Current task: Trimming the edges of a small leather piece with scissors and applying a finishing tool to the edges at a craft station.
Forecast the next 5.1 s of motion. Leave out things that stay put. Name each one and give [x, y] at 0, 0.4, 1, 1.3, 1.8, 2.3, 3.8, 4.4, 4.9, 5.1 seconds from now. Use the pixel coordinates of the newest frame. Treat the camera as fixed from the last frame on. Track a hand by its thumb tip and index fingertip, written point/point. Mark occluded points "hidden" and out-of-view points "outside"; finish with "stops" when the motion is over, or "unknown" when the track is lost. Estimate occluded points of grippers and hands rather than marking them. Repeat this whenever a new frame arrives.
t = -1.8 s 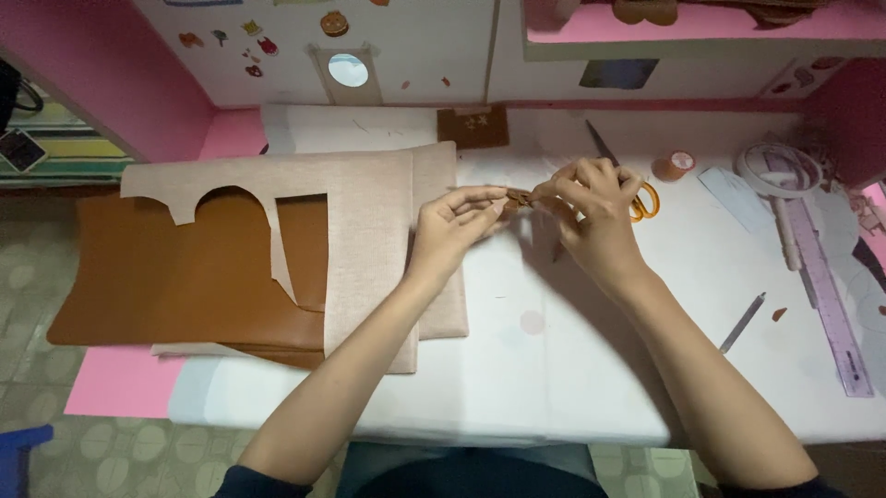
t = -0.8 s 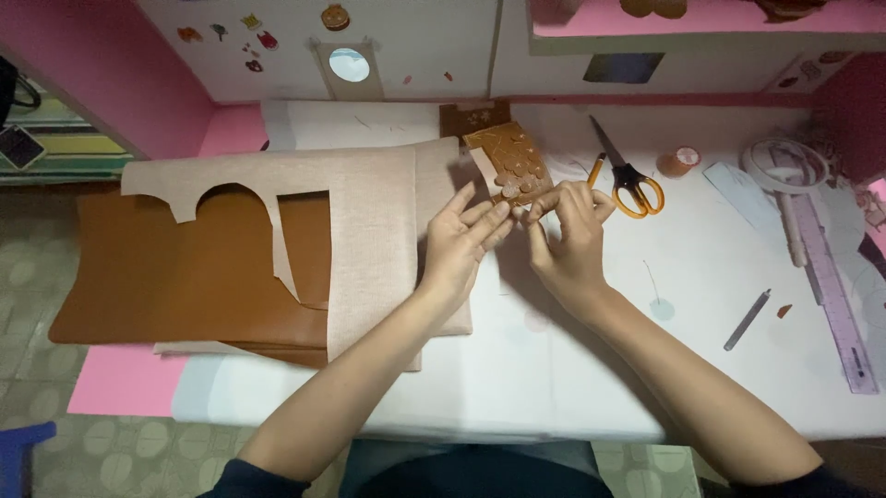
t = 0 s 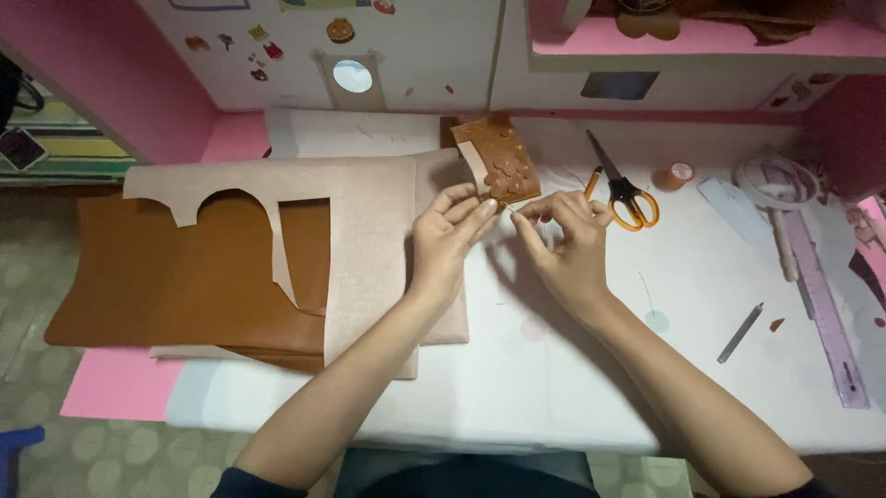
small brown leather card holder with flower decoration: [497, 160] [500, 168] [521, 162] [503, 226] [507, 244] [510, 245] [514, 242] [510, 238] [511, 235] [512, 230]
left hand: [493, 203]/[479, 186] [500, 210]/[488, 192] [497, 209]/[487, 189] [500, 208]/[495, 186] [499, 210]/[495, 197] [511, 229]/[504, 190] [507, 224]/[499, 193] [504, 218]/[496, 188] [503, 217]/[494, 185] [497, 206]/[491, 184]
right hand: [511, 216]/[517, 216] [518, 217]/[518, 220] [516, 215]/[523, 209] [560, 184]/[561, 177] [524, 215]/[526, 213] [519, 215]/[526, 213] [602, 172]/[600, 180] [609, 158]/[605, 157] [625, 155]/[618, 152] [633, 148]/[628, 148]

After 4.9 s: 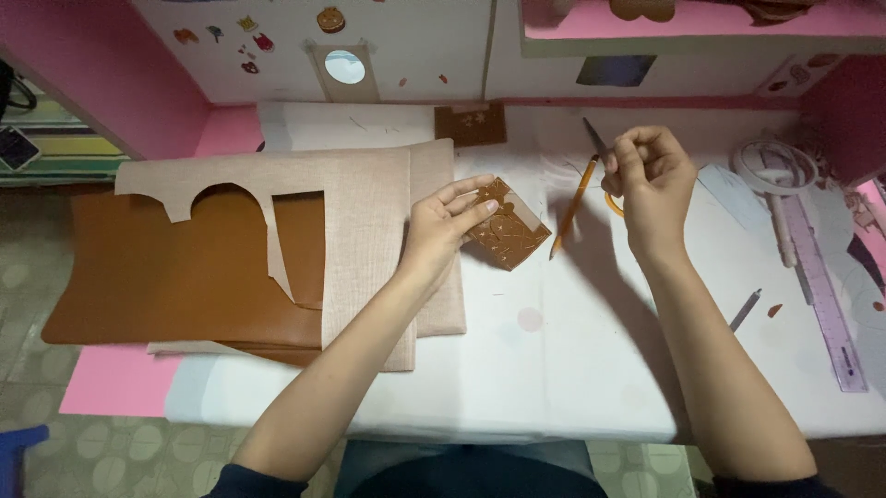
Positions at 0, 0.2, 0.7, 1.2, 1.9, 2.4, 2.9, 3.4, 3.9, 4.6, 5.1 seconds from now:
small brown leather card holder with flower decoration: [508, 225] [509, 221] [502, 218] [495, 217] [493, 223] [491, 226] [491, 229] [490, 239] [515, 261] [492, 251] [484, 272]
orange-handled scissors: [604, 155] [604, 155] [604, 155] [604, 155] [604, 155] [604, 155] [616, 177] [541, 189] [533, 199] [591, 194] [677, 313]
sewing needle: hidden hidden [615, 155] hidden hidden hidden hidden [678, 217] stops
left hand: [500, 207]/[490, 176] [493, 197]/[487, 174] [477, 197]/[473, 176] [467, 195]/[468, 172] [472, 195]/[473, 173] [489, 200]/[470, 181] [471, 202]/[472, 177] [483, 218]/[485, 183] [506, 241]/[509, 208] [494, 220]/[501, 205] [507, 239]/[519, 229]
right hand: [622, 143]/[616, 139] [630, 136]/[626, 136] [674, 130]/[664, 132] [743, 123]/[744, 127] [675, 201]/[683, 205] [661, 175]/[656, 193] [626, 206]/[636, 195] [532, 227]/[534, 220] [525, 242]/[531, 233] [561, 225]/[569, 239] [632, 323]/[701, 324]

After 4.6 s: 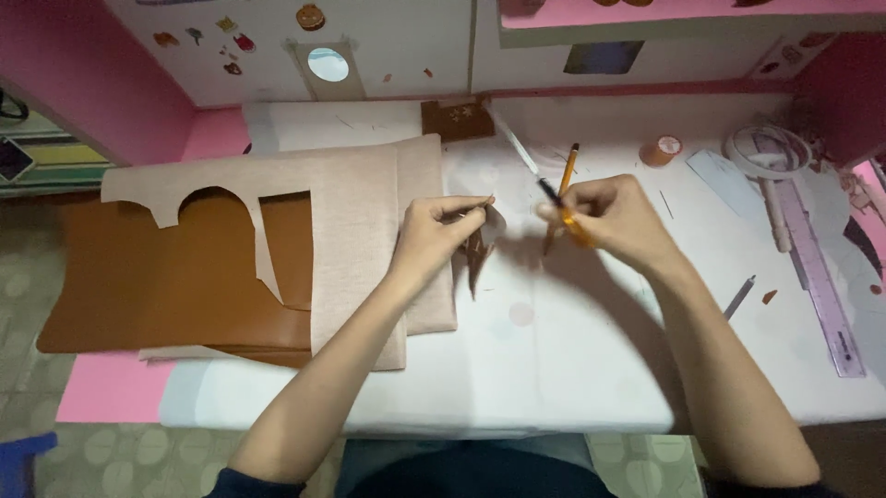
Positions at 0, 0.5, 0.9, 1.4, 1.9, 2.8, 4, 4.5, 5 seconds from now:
small brown leather card holder with flower decoration: [480, 246] [474, 268] [476, 270] [492, 280] [491, 267] [491, 269] [486, 267] stops
orange-handled scissors: [545, 187] [618, 285] [602, 279] [596, 287] [595, 275] [585, 275] [587, 279] stops
left hand: [481, 215]/[488, 200] [494, 234]/[507, 222] [503, 231]/[515, 222] [516, 251]/[524, 234] [498, 241]/[515, 226] [494, 234]/[528, 234] [490, 232]/[520, 237] [489, 229]/[523, 235] [486, 227]/[520, 229]
right hand: [549, 218]/[558, 231] [623, 315]/[692, 313] [608, 303]/[676, 315] [613, 306]/[666, 322] [608, 300]/[673, 306] [597, 302]/[657, 303] [600, 302]/[662, 303] [607, 298]/[662, 301] [609, 300]/[683, 301]

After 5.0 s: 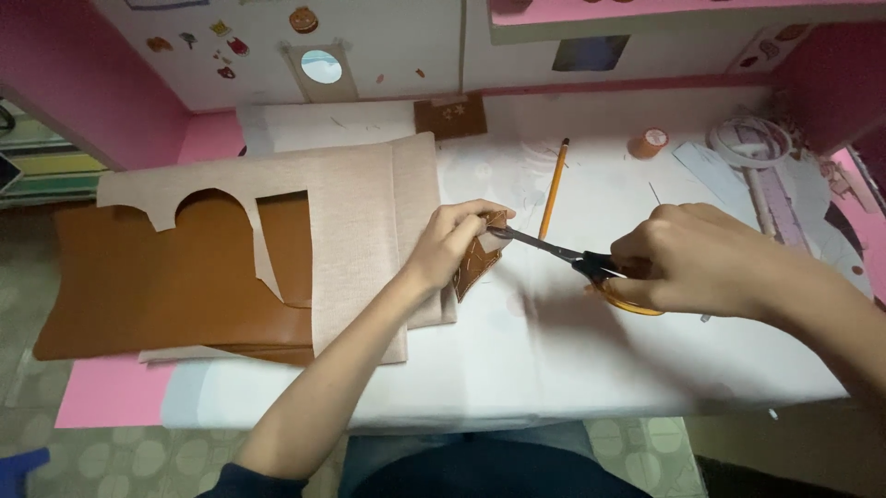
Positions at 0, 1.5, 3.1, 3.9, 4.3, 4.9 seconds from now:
small brown leather card holder with flower decoration: [479, 255] [477, 252] [433, 178] [472, 172] [473, 175] [481, 181]
orange-handled scissors: [587, 261] [609, 256] [547, 145] stops
left hand: [480, 219]/[514, 220] [481, 219]/[513, 207] [401, 161]/[408, 166] [431, 166]/[433, 164] [451, 170]/[449, 161] [457, 175]/[441, 167]
right hand: [602, 286]/[673, 283] [624, 288]/[688, 276] [530, 212]/[525, 200] [820, 49]/[815, 66] unknown

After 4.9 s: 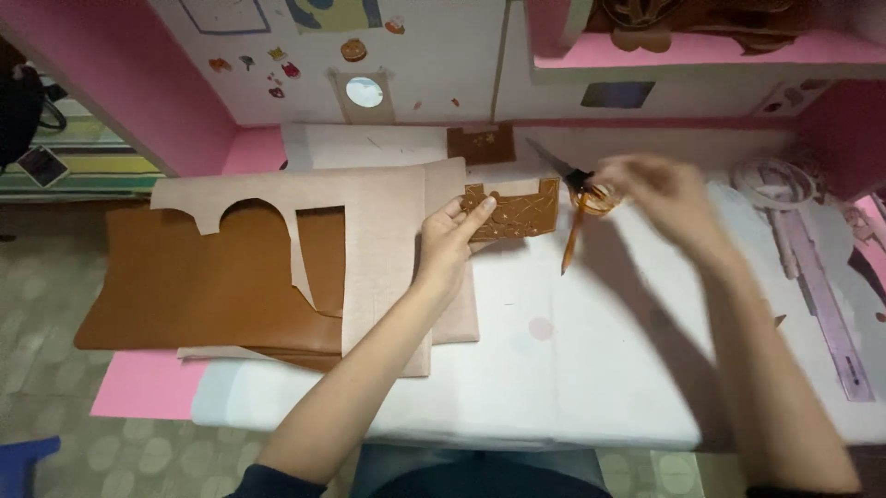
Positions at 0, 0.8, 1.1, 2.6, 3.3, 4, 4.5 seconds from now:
small brown leather card holder with flower decoration: [511, 210] [503, 225] [509, 213] [539, 217] [501, 281] [514, 228] [521, 217]
left hand: [490, 204]/[472, 194] [481, 211]/[478, 215] [515, 216]/[494, 211] [457, 191]/[473, 184] [504, 257]/[512, 256] [499, 225]/[508, 214] [506, 225]/[515, 215]
right hand: [610, 166]/[602, 168] [507, 245]/[513, 233] [522, 236]/[527, 231] [575, 198]/[569, 202] [535, 267]/[520, 253] [538, 228]/[536, 237] [542, 226]/[537, 236]

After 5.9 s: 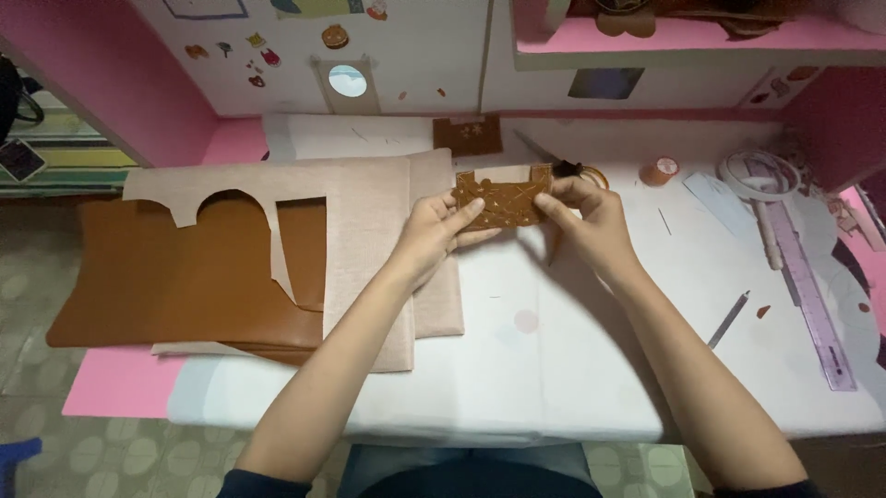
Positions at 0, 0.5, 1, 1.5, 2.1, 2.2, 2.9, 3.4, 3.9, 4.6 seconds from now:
small brown leather card holder with flower decoration: [504, 196] [483, 205] [485, 214] [496, 223] [507, 239] [508, 241] [502, 224] [485, 224] [446, 195] [460, 197]
white and blue card: [717, 203] [717, 203] [717, 203] [720, 202] [683, 173] [646, 167] [565, 202] [548, 214] [536, 193] [538, 199]
left hand: [486, 201]/[490, 196] [488, 215]/[487, 204] [486, 213]/[487, 208] [497, 224]/[500, 217] [509, 238]/[513, 228] [512, 243]/[515, 223] [495, 212]/[492, 206] [529, 225]/[509, 209] [477, 188]/[474, 194] [485, 195]/[480, 199]
right hand: [539, 200]/[542, 189] [677, 157]/[645, 158] [854, 119]/[852, 159] [710, 193]/[721, 198] [654, 183]/[674, 193] [609, 184]/[629, 176] [526, 205]/[541, 214] [518, 204]/[527, 222] [540, 213]/[549, 175] [534, 216]/[544, 198]

